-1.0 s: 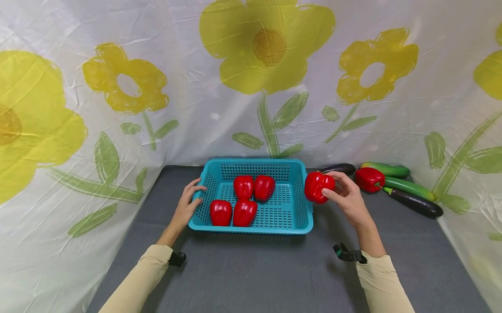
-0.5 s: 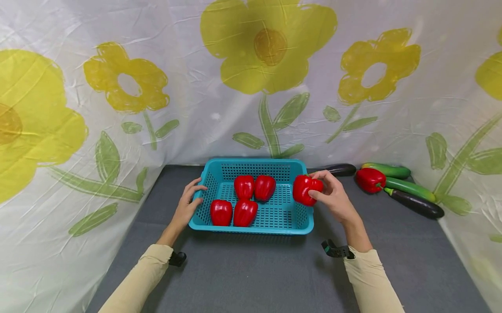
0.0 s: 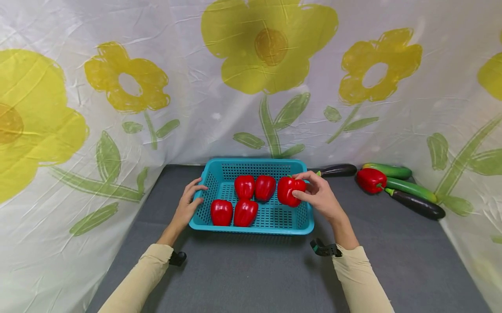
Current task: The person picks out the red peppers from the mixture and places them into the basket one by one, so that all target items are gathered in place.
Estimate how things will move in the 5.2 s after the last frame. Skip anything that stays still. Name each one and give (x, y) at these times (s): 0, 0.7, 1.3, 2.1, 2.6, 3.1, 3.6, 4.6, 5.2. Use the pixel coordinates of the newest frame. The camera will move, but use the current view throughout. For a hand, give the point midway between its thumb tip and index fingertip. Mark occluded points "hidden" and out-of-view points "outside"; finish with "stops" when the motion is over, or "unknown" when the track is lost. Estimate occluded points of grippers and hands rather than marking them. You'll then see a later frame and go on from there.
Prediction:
red bell pepper: (291, 191) (280, 195) (274, 195) (268, 204) (269, 207) (270, 210) (270, 213) (268, 217) (266, 217)
right hand: (286, 186) (273, 189) (267, 187) (260, 196) (260, 198) (262, 203) (262, 205) (261, 210) (259, 209)

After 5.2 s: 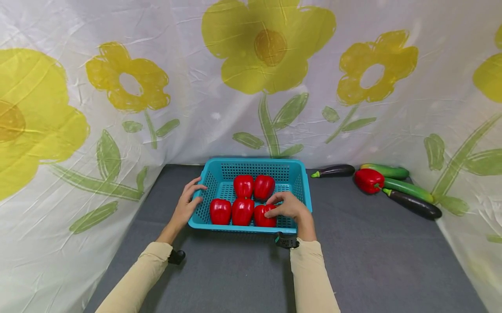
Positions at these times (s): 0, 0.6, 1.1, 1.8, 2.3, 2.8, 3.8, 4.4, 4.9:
right hand: (257, 208) (262, 193) (269, 189) (283, 187) (298, 186) (313, 186) (355, 190) (364, 187) (367, 181)

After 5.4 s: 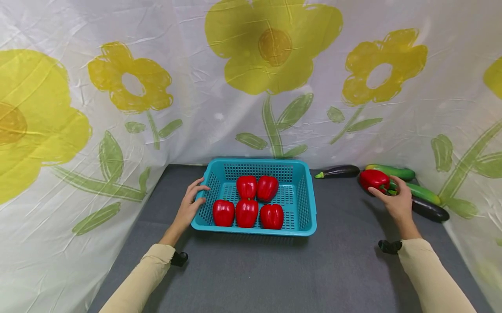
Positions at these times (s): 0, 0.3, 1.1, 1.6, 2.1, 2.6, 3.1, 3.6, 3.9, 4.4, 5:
red bell pepper: (374, 182) (374, 181) (373, 181) (377, 181) (375, 182) (373, 181) (371, 181) (366, 183) (363, 188) (358, 188) (344, 182)
right hand: (370, 180) (368, 177) (368, 178) (373, 178) (372, 180) (370, 181) (367, 182) (362, 184) (359, 187) (356, 182) (340, 178)

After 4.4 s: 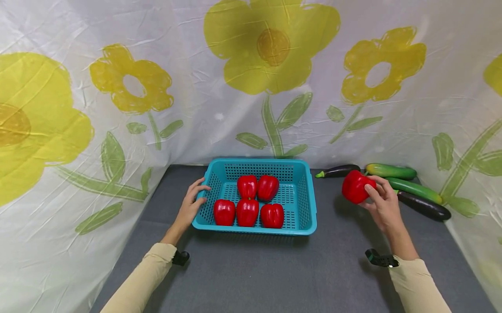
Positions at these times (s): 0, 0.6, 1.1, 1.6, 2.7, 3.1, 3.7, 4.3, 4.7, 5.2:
red bell pepper: (358, 187) (344, 181) (328, 175) (312, 172) (288, 176) (284, 181) (284, 182) (287, 181) (287, 181) (287, 189)
right hand: (356, 181) (340, 177) (323, 169) (309, 165) (283, 167) (276, 172) (277, 172) (278, 171) stops

